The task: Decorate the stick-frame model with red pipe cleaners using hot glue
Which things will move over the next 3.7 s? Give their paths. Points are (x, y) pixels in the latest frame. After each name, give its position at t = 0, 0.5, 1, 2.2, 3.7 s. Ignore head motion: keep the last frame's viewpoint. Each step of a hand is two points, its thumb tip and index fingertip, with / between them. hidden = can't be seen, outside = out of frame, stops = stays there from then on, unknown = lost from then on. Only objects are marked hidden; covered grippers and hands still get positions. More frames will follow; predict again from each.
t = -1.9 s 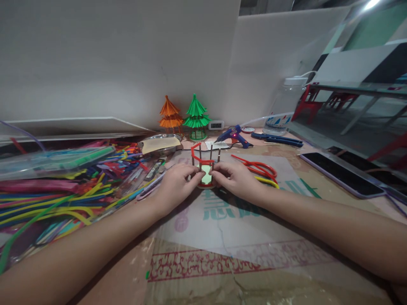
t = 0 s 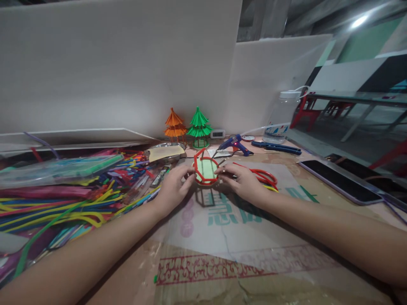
stick-frame model with red trim and pale green base: (206, 169) (206, 176) (207, 175) (208, 175) (212, 183)
left hand: (194, 175)/(197, 174) (195, 174)/(197, 174) (192, 177)/(196, 175) (193, 176)/(198, 174) (200, 188)/(207, 185)
right hand: (220, 176)/(215, 176) (217, 181)/(212, 181) (218, 179)/(214, 180) (229, 156)/(228, 158) (231, 162)/(227, 163)

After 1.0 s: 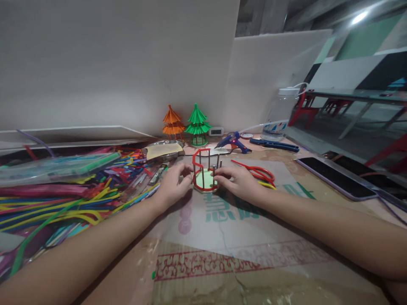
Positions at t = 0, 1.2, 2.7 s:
stick-frame model with red trim and pale green base: (205, 173) (206, 172) (210, 180)
left hand: (190, 175)/(194, 172) (191, 173)/(196, 172) (198, 186)/(204, 182)
right hand: (216, 177)/(212, 178) (227, 153)/(226, 155) (228, 159)/(224, 160)

